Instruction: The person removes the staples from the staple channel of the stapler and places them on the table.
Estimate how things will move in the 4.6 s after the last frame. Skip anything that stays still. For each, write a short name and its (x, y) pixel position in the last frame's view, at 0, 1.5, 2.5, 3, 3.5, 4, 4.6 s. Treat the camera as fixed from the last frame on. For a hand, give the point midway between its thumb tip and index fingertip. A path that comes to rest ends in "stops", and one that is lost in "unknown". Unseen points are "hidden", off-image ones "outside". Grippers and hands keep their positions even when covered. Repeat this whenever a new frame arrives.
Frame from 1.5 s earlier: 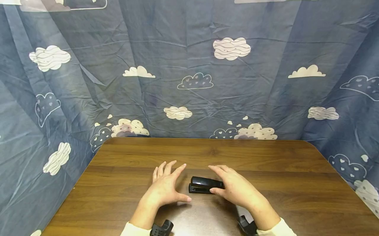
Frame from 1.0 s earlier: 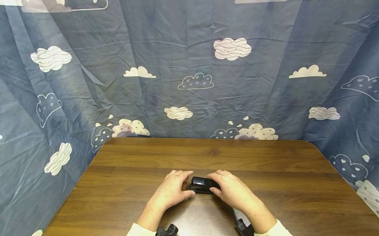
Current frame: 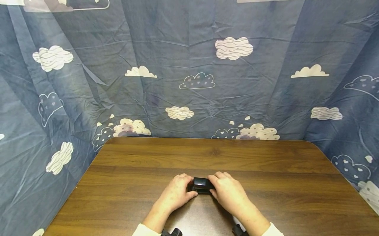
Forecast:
black stapler: (204, 186) (205, 186) (208, 187) (208, 188) (209, 189) stops
right hand: (214, 184) (217, 182) (221, 182) (219, 179) (223, 180) (228, 182) (229, 181)

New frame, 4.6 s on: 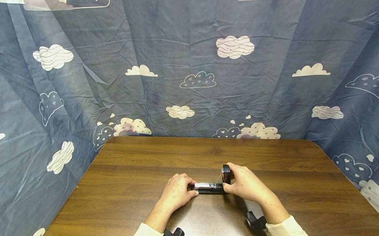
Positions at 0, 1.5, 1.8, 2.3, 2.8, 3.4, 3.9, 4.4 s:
black stapler: (213, 188) (216, 188) (217, 188) (218, 188) (219, 188) (220, 188) stops
right hand: (230, 180) (236, 180) (236, 180) (236, 181) (238, 181) (241, 182) (242, 183) (245, 183)

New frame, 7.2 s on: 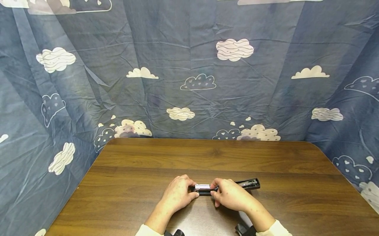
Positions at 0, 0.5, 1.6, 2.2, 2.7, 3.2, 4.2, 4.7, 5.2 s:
silver staple strip: (207, 186) (207, 186) (206, 186) (210, 186) (209, 203) stops
right hand: (216, 190) (216, 189) (214, 187) (217, 186) (216, 201) (217, 202) (218, 203) (217, 201) (215, 192)

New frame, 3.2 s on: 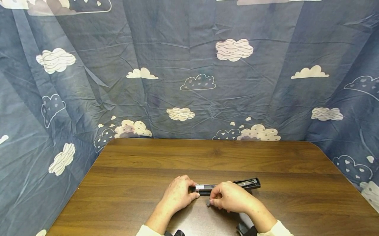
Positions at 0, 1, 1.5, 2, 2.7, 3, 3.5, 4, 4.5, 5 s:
right hand: (217, 202) (219, 203) (217, 201) (215, 192) (212, 194) (211, 195) (211, 194) (211, 194) (209, 194) (209, 189)

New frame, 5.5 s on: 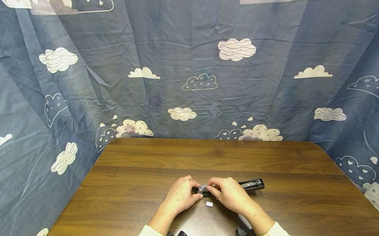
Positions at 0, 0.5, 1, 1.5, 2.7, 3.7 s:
silver staple strip: (203, 187) (205, 186) (207, 186) (207, 204) (218, 200) (220, 203)
right hand: (212, 187) (213, 185) (215, 186) (216, 202) (229, 200) (232, 205)

